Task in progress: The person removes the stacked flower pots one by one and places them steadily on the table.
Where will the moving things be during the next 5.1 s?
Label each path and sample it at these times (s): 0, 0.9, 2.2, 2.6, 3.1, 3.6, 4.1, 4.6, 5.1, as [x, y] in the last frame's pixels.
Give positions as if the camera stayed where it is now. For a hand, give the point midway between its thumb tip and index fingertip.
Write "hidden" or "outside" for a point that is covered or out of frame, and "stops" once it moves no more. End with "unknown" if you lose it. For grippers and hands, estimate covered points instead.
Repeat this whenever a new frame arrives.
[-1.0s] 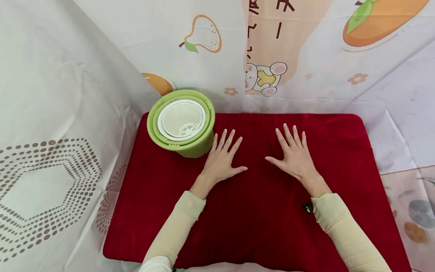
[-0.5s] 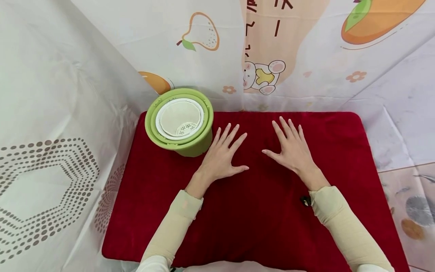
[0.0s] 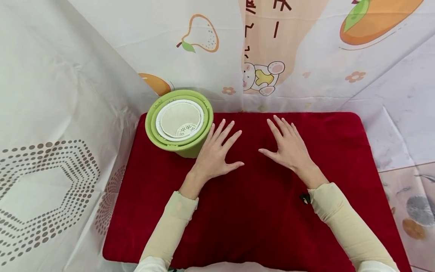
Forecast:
left hand: [241, 148] [214, 131] [182, 121] [177, 121] [169, 121] [165, 120] [160, 117] [160, 114] [157, 113]
right hand: [264, 135] [247, 130] [218, 125] [209, 125] [200, 126] [196, 130] [190, 133] stops

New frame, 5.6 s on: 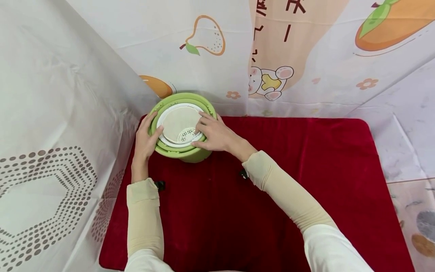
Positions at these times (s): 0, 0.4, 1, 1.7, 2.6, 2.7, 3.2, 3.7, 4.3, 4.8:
cream ribbed flower pot: [182, 125] [181, 123] [180, 122] [179, 117] [183, 108] [186, 106] [198, 108] [214, 108] [233, 106] [244, 107]
left hand: [156, 118] [155, 117] [154, 121] [153, 121] [151, 121] [151, 122] [152, 122] [151, 123] [152, 125] [153, 128]
right hand: [192, 140] [192, 137] [190, 136] [189, 129] [197, 122] [200, 120] [213, 121] [228, 121] [246, 119] [258, 119]

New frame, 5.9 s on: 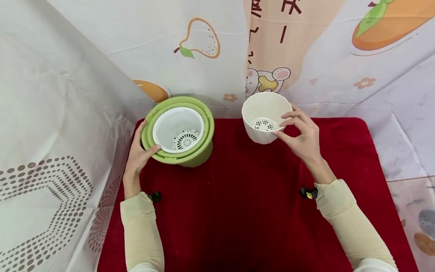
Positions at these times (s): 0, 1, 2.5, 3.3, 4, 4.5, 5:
cream ribbed flower pot: [267, 117] [297, 123] [316, 127] [319, 128] [323, 128] stops
right hand: [279, 129] [308, 134] [324, 140] [327, 141] [332, 142] [333, 143] [333, 137]

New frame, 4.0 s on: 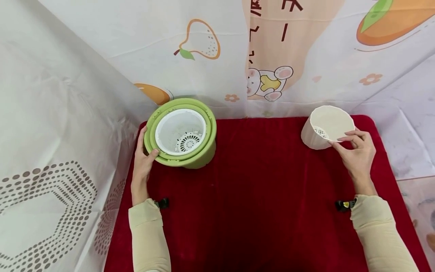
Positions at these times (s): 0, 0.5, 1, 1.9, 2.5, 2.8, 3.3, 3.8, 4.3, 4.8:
right hand: [338, 141] [339, 142] [339, 136] [318, 131] [293, 133] [281, 136] [258, 137] [238, 142] [223, 138] [213, 137]

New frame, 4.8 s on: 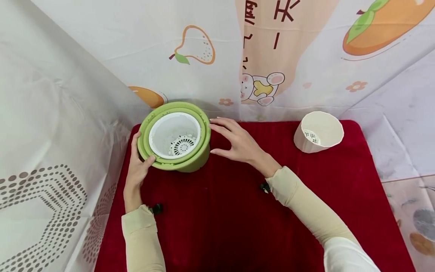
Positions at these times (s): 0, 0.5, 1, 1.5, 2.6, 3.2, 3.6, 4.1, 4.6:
right hand: [208, 140] [200, 140] [189, 142] [185, 147] [188, 152] stops

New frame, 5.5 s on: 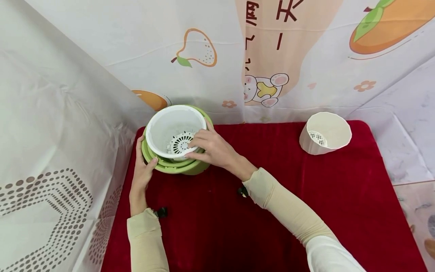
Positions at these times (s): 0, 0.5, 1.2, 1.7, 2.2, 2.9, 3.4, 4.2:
white round-rimmed flower pot: [177, 132] [175, 130] [174, 124] [174, 120] [188, 114] [215, 108] [233, 106] [252, 114]
right hand: [186, 155] [185, 153] [183, 150] [183, 149] [196, 143] [219, 134] [237, 131] [255, 137]

